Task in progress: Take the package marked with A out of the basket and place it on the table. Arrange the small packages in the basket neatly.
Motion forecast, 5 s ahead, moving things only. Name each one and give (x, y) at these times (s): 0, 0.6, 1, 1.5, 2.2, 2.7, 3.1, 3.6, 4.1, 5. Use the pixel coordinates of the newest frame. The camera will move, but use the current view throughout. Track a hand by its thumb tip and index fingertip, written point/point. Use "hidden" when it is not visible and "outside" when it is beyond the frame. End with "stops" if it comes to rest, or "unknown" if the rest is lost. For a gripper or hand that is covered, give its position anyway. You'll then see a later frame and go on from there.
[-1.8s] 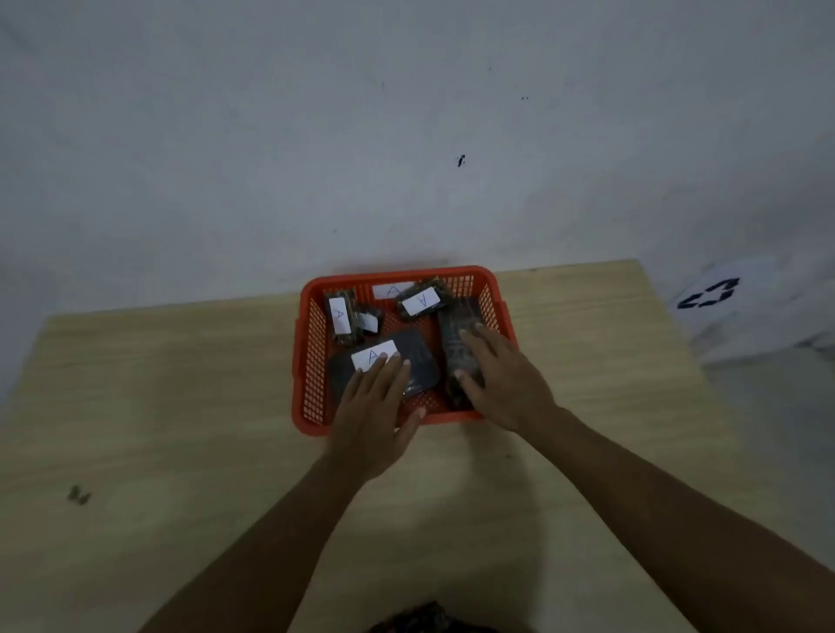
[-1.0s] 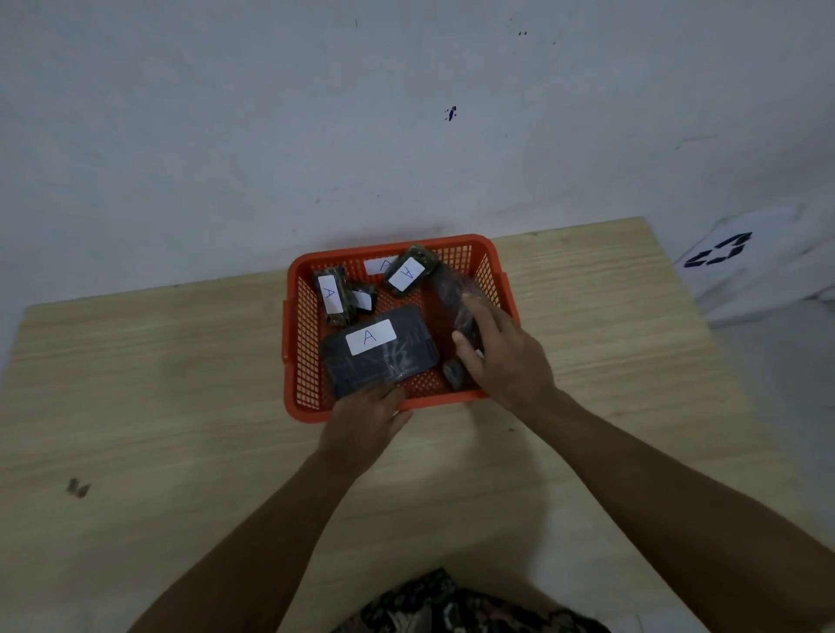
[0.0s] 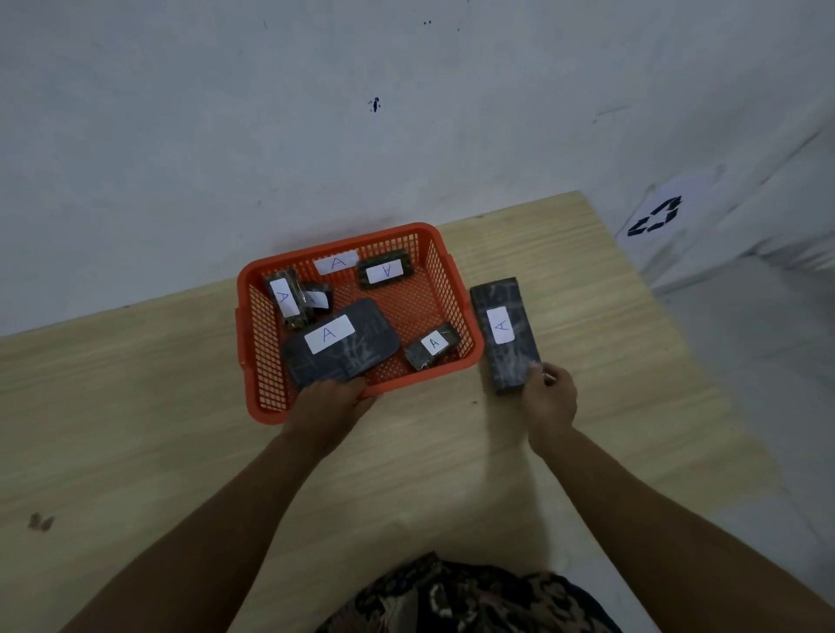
wide rounded black package labeled A: (341, 345) (341, 345) (336, 346) (334, 339) (442, 429) (430, 440) stops
small dark package with square A label: (431, 346) (431, 346) (431, 346) (431, 346) (431, 346) (431, 346) (377, 329) (325, 331) (325, 379) (306, 390)
left hand: (373, 396)/(357, 396) (370, 393)/(354, 395) (372, 394)/(354, 393) (371, 395)/(354, 392) (368, 396)/(353, 400) (343, 406)/(328, 405) (316, 413)/(300, 413) (320, 409)/(299, 411) (320, 407)/(305, 401) (245, 321)/(238, 315)
right hand: (536, 364)/(539, 366) (412, 312)/(411, 300) (363, 343)/(383, 328) (363, 324)/(376, 309) (496, 403)/(483, 383) (469, 398)/(473, 389) (384, 338)/(392, 310) (329, 331)/(334, 303) (336, 372)/(336, 368) (278, 293)/(299, 289)

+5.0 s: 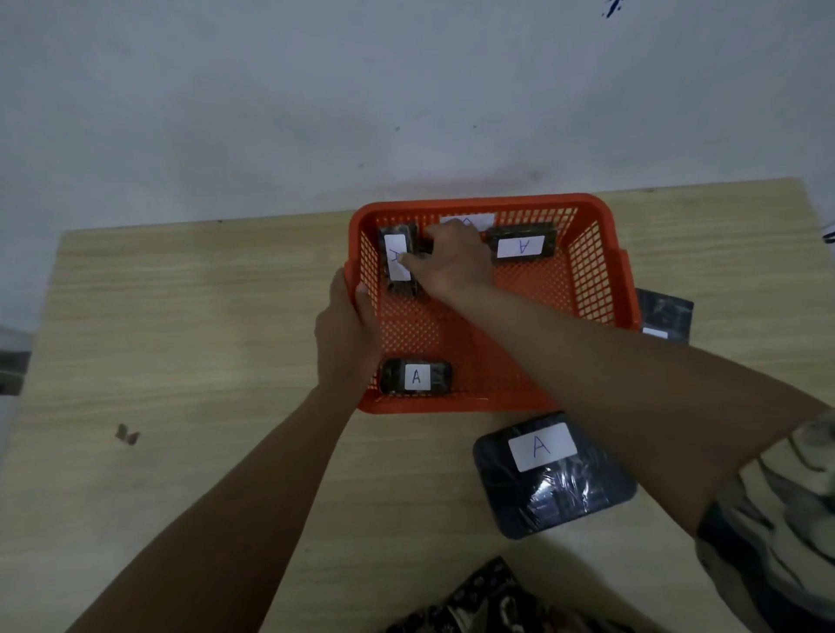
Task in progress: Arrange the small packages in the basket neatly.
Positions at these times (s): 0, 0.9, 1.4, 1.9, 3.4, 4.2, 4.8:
small olive wrapped package labeled A: (399, 258) (430, 282) (408, 342) stops
smallest black package labeled A: (442, 262) (442, 262) (442, 262) (444, 252) (403, 301) stops
small olive wrapped package labeled A: (521, 243) (521, 243) (521, 243) (521, 243) (505, 249) (432, 254) (410, 268)
left hand: (361, 282)/(350, 268) (355, 282)/(363, 300) (354, 284)/(361, 302) (355, 284)/(362, 302) (354, 282)/(360, 300) (355, 284)/(361, 299) (358, 284)/(355, 277)
right hand: (397, 250)/(418, 246) (429, 272)/(428, 249) (408, 327)/(394, 322) (454, 254)/(456, 229) (501, 254)/(504, 227) (444, 267)/(462, 233) (433, 263)/(433, 243)

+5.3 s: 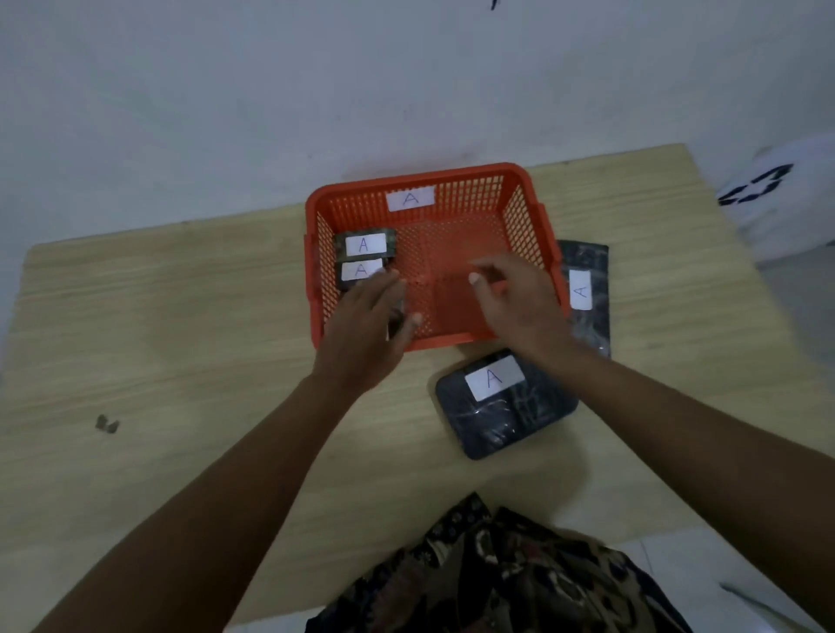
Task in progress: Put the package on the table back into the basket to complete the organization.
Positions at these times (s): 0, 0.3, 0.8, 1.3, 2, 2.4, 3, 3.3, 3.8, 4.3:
long narrow black package labeled A: (586, 296) (586, 296) (586, 296) (586, 296) (586, 296) (586, 296) (586, 296) (582, 295) (567, 295) (592, 206)
wide rounded black package labeled A: (505, 401) (496, 396) (497, 403) (534, 327) (462, 240) (432, 259) stops
left hand: (416, 317)/(401, 283) (430, 358)/(423, 334) (424, 350)/(415, 344) (421, 348)/(416, 344) (420, 351)/(409, 342) (423, 346)/(406, 343) (426, 348)/(413, 341) (482, 352)/(462, 330) (470, 344)/(452, 346) (475, 340)/(453, 341)
right hand: (476, 276)/(472, 265) (528, 363)/(548, 348) (503, 410)/(552, 379) (557, 318)/(599, 279) (473, 250)/(507, 246) (452, 276)/(457, 253) (456, 279)/(459, 245) (583, 270)/(585, 259) (559, 317)/(594, 314) (622, 233)/(641, 211)

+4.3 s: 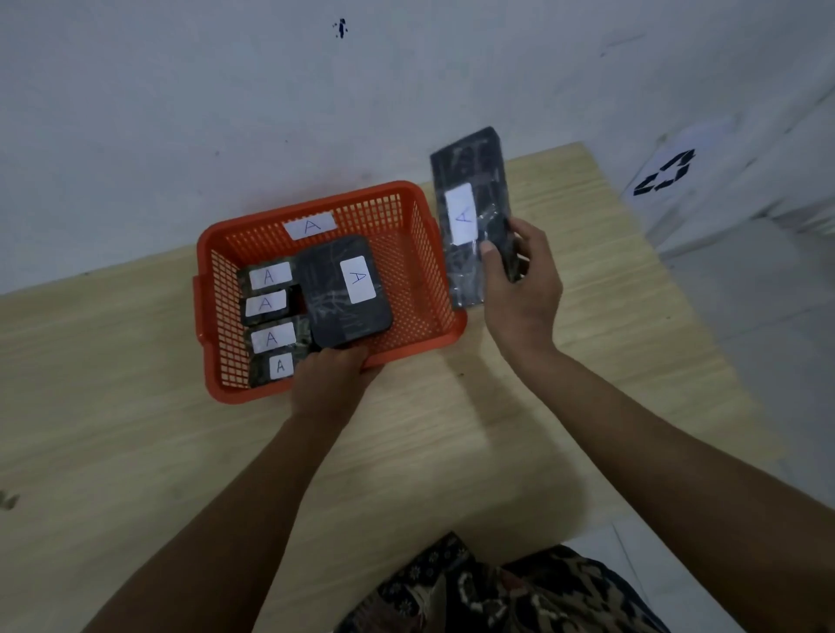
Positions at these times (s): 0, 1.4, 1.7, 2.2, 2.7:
long narrow black package labeled A: (472, 218) (397, 265) stops
right hand: (491, 244)/(508, 220) (396, 312)/(405, 260) (387, 336)/(409, 254) (371, 300)/(375, 252) (361, 319)/(357, 277)

